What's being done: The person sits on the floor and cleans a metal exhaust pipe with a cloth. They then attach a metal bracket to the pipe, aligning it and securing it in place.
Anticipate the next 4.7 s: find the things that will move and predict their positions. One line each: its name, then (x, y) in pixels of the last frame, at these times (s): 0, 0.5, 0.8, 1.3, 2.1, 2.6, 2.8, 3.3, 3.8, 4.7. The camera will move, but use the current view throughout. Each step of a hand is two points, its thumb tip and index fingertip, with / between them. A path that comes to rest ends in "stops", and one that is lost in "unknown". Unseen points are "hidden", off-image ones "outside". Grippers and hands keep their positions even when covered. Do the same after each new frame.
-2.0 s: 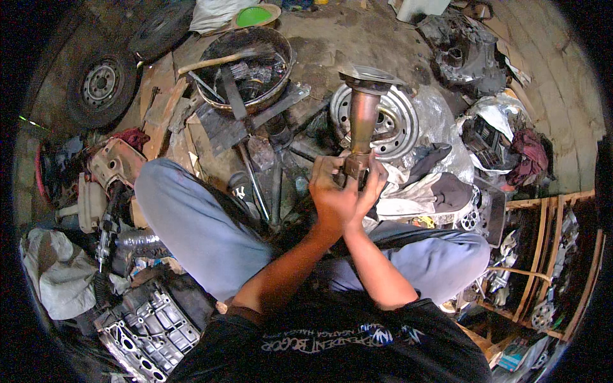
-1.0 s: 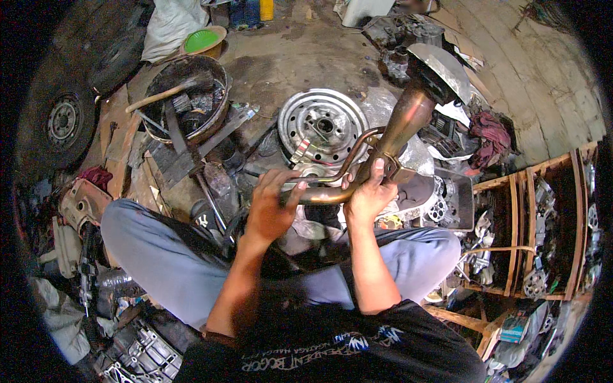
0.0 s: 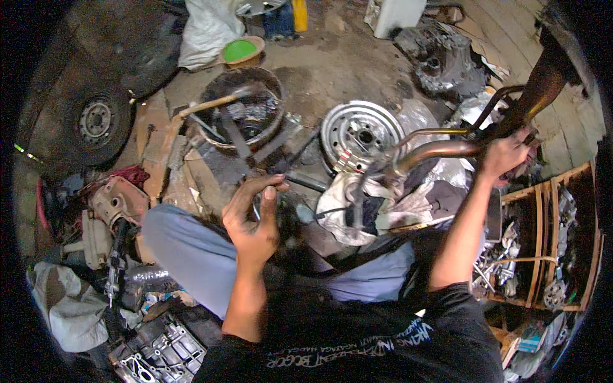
bent metal pipe with flared end: (493, 142) outside outside (327, 231) (321, 220) (317, 220) (313, 219) (304, 217) (294, 208) (289, 214)
left hand: (271, 184)/(276, 179) (154, 197)/(161, 180) (116, 203)/(125, 184) (261, 215)/(263, 193) (299, 218)/(299, 195) (297, 220)/(297, 208) (293, 221)/(300, 210) (285, 217)/(286, 212) (276, 213)/(273, 206) (276, 216)/(270, 205)

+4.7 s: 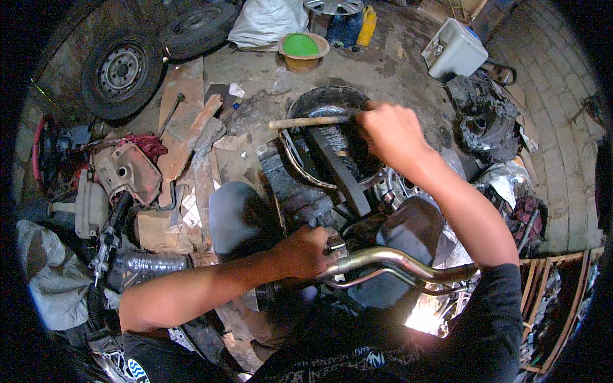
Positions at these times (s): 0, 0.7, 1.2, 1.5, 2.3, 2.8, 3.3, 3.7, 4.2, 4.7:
bent metal pipe with flared end: (352, 260) (365, 265) (370, 290) (363, 306) (366, 322) stops
white and dark cloth rag: (376, 234) (376, 234) (376, 234) (367, 248) (368, 253) (375, 262) (368, 263) (371, 256) stops
thin wire ring: hidden (375, 147) hidden hidden hidden hidden (374, 226) (375, 222) (377, 227) (380, 232)
left hand: (337, 259)/(329, 243) (347, 265)/(344, 242) (355, 288)/(353, 274) (350, 301)/(351, 289) (346, 310)/(348, 306) (383, 243)/(379, 239) (368, 236)/(363, 232) (367, 224)/(364, 224) (374, 236)/(374, 227) (374, 231)/(371, 231)
right hand: (368, 129)/(368, 127) (382, 151)/(384, 127) (404, 186)/(396, 183) (388, 230)/(380, 220) (381, 238)/(379, 233) (377, 249)/(373, 241) (378, 239)/(377, 231) (384, 231)/(383, 227) (379, 233)/(378, 230) (381, 232)/(386, 234)

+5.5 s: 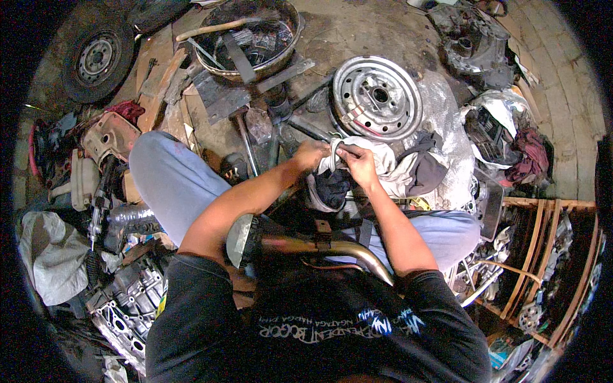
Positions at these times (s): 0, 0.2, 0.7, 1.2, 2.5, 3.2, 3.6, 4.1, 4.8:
left hand: (332, 151)/(332, 153) (330, 152)/(329, 156) (328, 141)/(331, 146) (322, 135)/(328, 137) (337, 139)/(340, 142) (336, 133)/(342, 138) (338, 140)/(341, 141) (341, 137)/(344, 139) (340, 133)/(338, 133)
right hand: (341, 151)/(339, 147) (334, 156)/(334, 152) (343, 148)/(342, 150) (347, 145)/(347, 141) (346, 144)/(344, 142) (346, 143)/(345, 139) (341, 146)/(344, 140) (352, 137)/(350, 142) (347, 137)/(344, 140)

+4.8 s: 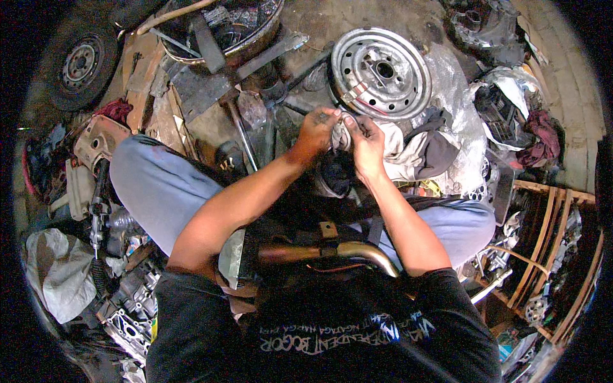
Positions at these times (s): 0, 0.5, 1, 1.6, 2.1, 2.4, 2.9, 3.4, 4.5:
white and dark cloth rag: (338, 158) (338, 161) (344, 153) (348, 144) (341, 148) (341, 149) (347, 140) (335, 147) (349, 137)
thin wire ring: hidden hidden (349, 106) (358, 96) (347, 101) (348, 103) (353, 94) hidden (355, 102)
left hand: (340, 115)/(338, 115) (341, 114)/(336, 110) (352, 115)/(354, 103) (342, 101)/(344, 102) (341, 106)/(340, 106) (342, 106)/(338, 106) (337, 98)/(340, 106) (337, 106)/(334, 106) (329, 83)/(324, 108)
right hand: (348, 119)/(345, 122) (348, 118)/(344, 121) (357, 109)/(356, 103) (367, 102)/(358, 98) (347, 114)/(347, 109) (347, 118)/(345, 112) (362, 106)/(358, 104) (344, 116)/(345, 104) (354, 107)/(344, 97)

